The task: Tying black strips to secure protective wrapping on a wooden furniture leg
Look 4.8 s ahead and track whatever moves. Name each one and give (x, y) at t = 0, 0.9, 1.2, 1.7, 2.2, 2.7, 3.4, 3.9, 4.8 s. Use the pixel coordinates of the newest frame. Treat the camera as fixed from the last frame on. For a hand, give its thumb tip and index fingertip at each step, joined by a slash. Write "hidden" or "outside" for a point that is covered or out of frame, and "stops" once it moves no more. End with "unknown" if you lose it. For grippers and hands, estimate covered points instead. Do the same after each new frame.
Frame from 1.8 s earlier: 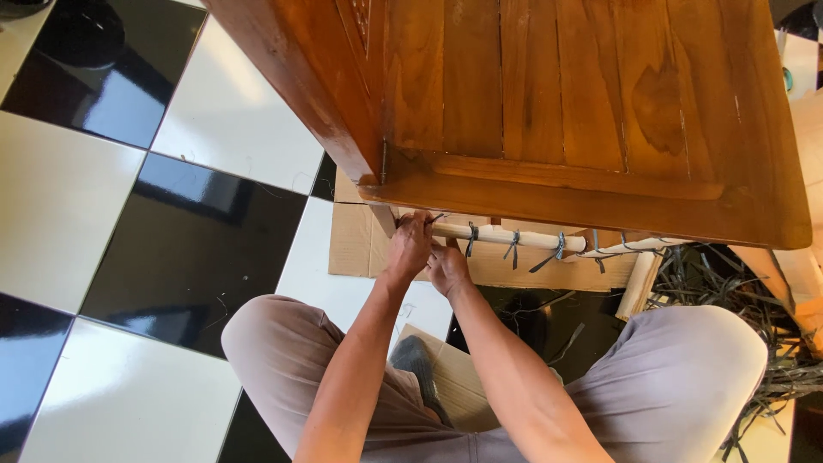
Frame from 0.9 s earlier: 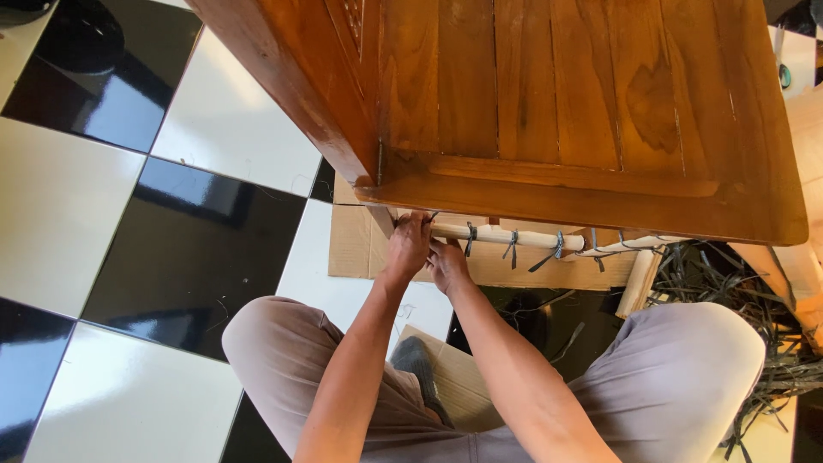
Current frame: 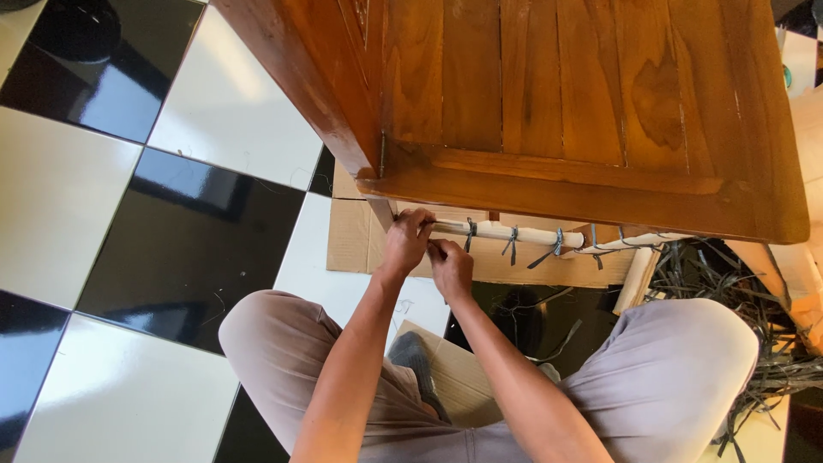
left hand: (431, 229)/(433, 222) (428, 223)/(431, 223) (425, 221)/(429, 221) (423, 220)/(428, 218) (418, 231)/(427, 218) (424, 239)/(424, 224) (420, 227)/(419, 226) (414, 217)/(418, 219) (428, 229)/(427, 229)
right hand: (427, 247)/(428, 247) (436, 226)/(435, 230) (431, 223)/(435, 224) (426, 228)/(425, 220) (429, 228)/(430, 226) (428, 231)/(428, 224) (427, 230)/(431, 224) (430, 237)/(430, 233) (427, 229)/(426, 221)

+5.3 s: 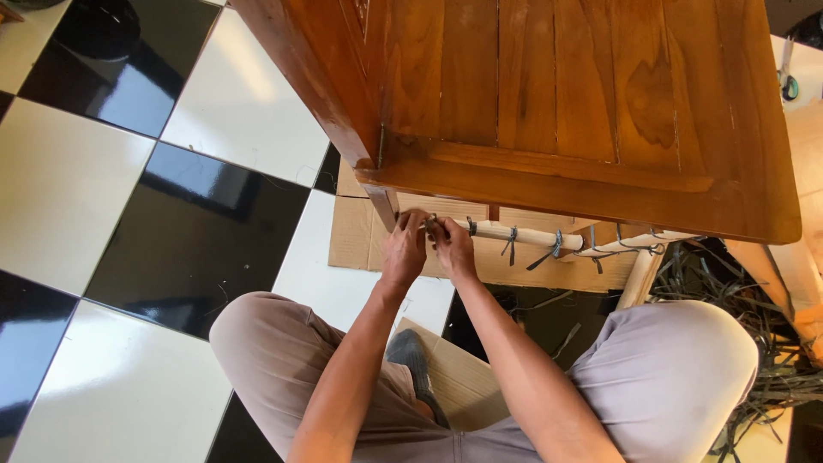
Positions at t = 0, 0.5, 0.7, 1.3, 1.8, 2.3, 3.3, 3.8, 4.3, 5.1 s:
left hand: (425, 230)/(431, 218) (425, 227)/(428, 223) (425, 229)/(428, 224) (428, 224)/(428, 224) (425, 224)/(425, 223) (425, 226)/(429, 224) (423, 215)/(426, 215) (424, 212)/(425, 212) (413, 214)/(422, 204) (491, 247)/(485, 253)
right hand: (430, 222)/(426, 223) (429, 225)/(433, 226) (428, 226)/(431, 226) (426, 230)/(426, 225) (429, 231)/(426, 226) (429, 231)/(428, 226) (427, 250)/(431, 252) (428, 259)/(431, 260) (438, 274)/(438, 272) (517, 277)/(517, 276)

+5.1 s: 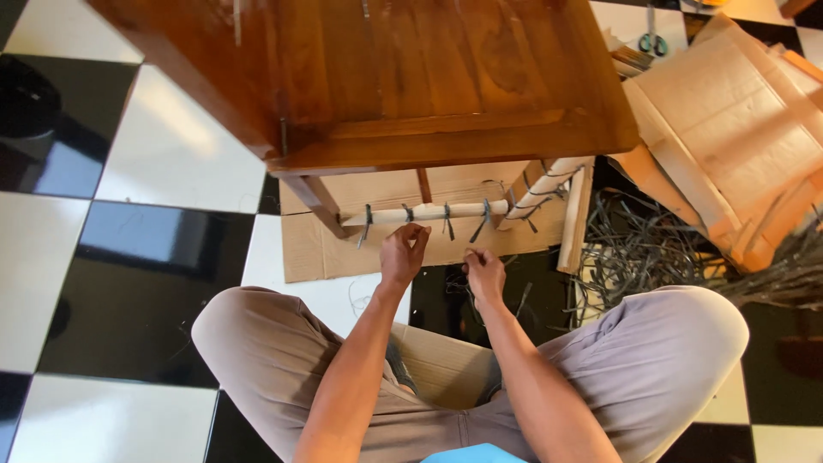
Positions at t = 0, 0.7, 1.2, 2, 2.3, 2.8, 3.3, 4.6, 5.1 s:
varnished wooden chair: (399, 67) (399, 67) (383, 60) (345, 18) (330, 22) (333, 28) (349, 20) (388, 35) (388, 35)
folded cardboard wrapping piece: (576, 219) (576, 219) (576, 219) (576, 219) (576, 219) (576, 219) (576, 219) (549, 153) (550, 153)
large flat cardboard sheet: (399, 195) (399, 195) (399, 195) (383, 150) (380, 160) (359, 209) (322, 182) (355, 179) (355, 179)
left hand: (428, 228)/(426, 235) (282, 186)/(264, 179) (276, 189)/(271, 159) (284, 158)/(283, 145) (330, 179)/(310, 168) (294, 162)/(305, 145) (328, 158)/(334, 139) (415, 220)/(411, 222) (450, 237)/(448, 240)
right hand: (467, 253)/(467, 252) (533, 191)/(569, 172) (537, 173)/(558, 145) (525, 103)/(530, 81) (530, 78)/(533, 57) (504, 70)/(514, 55) (461, 82)/(516, 49) (515, 207)/(513, 204) (497, 206)/(505, 202)

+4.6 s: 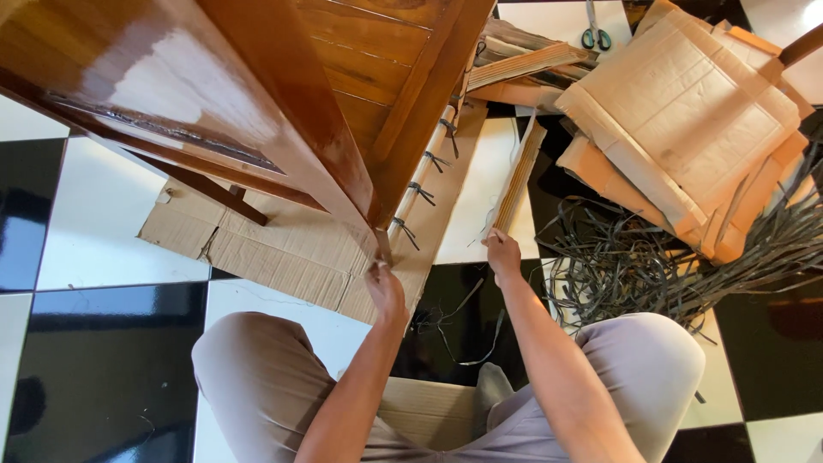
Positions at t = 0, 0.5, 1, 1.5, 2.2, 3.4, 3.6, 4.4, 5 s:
folded cardboard wrapping piece: (517, 180) (522, 177) (496, 187) (461, 229) (382, 254) (388, 250) (389, 252) (368, 239) (368, 239)
black tying strip: hidden hidden hidden hidden hidden hidden (496, 342) (496, 342) (442, 295)
left hand: (388, 265)/(385, 265) (427, 276)/(427, 279) (430, 274)/(428, 277) (431, 272)/(431, 271) (373, 270)/(374, 264) (396, 275)/(370, 261) (397, 279)/(369, 266) (430, 291)/(432, 287) (436, 296)/(440, 293)
right hand: (491, 236)/(491, 232) (476, 235)/(484, 229) (476, 240)/(485, 239) (433, 309)/(425, 304) (396, 276)/(402, 244) (386, 266)/(412, 231) (384, 270)/(412, 230) (458, 321)/(457, 319) (450, 282)/(448, 283)

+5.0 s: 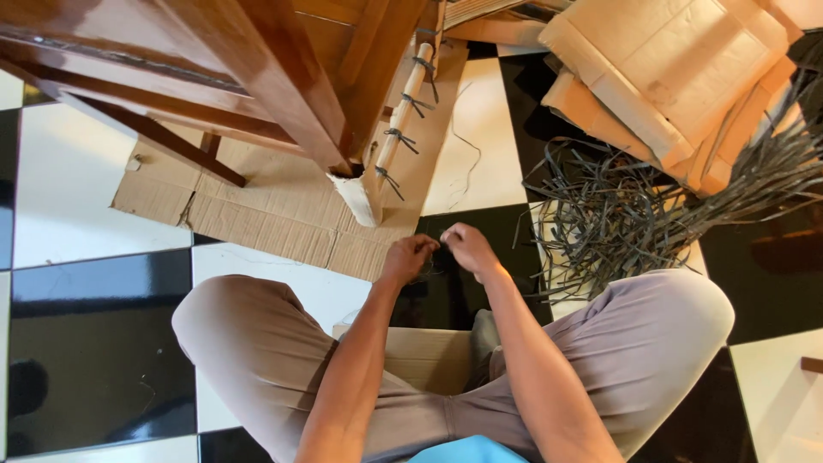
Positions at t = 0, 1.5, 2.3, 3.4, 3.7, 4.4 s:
black tying strip: (438, 243) (397, 184) (357, 209) (301, 248) (325, 243) (328, 245)
left hand: (432, 248)/(436, 246) (390, 192)/(334, 161) (396, 202)/(367, 167) (349, 198)/(353, 201) (366, 205)/(366, 212) (374, 208)/(376, 210)
right hand: (445, 235)/(443, 237) (420, 181)/(423, 191) (359, 209)/(374, 187) (353, 191)/(388, 175) (382, 199)/(394, 190) (387, 216)/(381, 212)

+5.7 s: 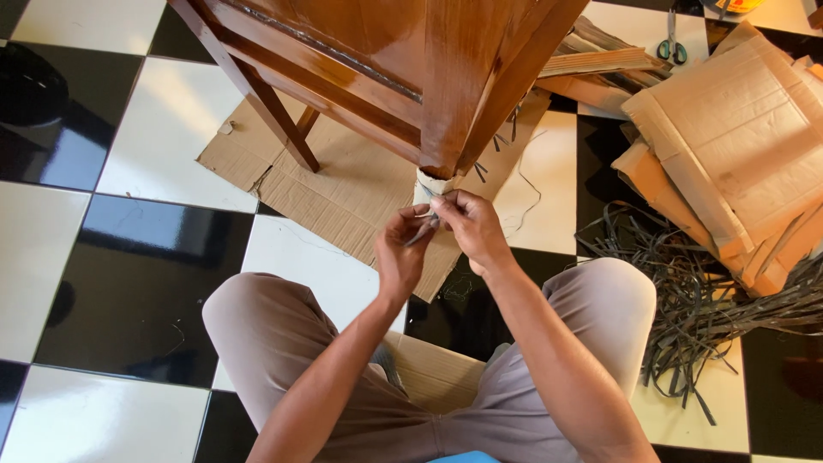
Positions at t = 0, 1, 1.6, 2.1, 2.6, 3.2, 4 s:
black tying strip: (427, 216) (431, 204) (423, 210) (413, 185) (422, 189) (431, 201) (432, 191)
left hand: (438, 223)/(429, 208) (428, 212)/(430, 216) (398, 189)/(420, 197) (425, 199)/(426, 199) (431, 213)/(431, 208) (430, 215)/(416, 235) (403, 187)/(396, 204)
right hand: (432, 201)/(431, 208) (441, 214)/(431, 203) (437, 204)/(435, 206) (440, 202)/(442, 201) (447, 208)/(436, 206) (446, 201)/(441, 201) (459, 187)/(464, 193)

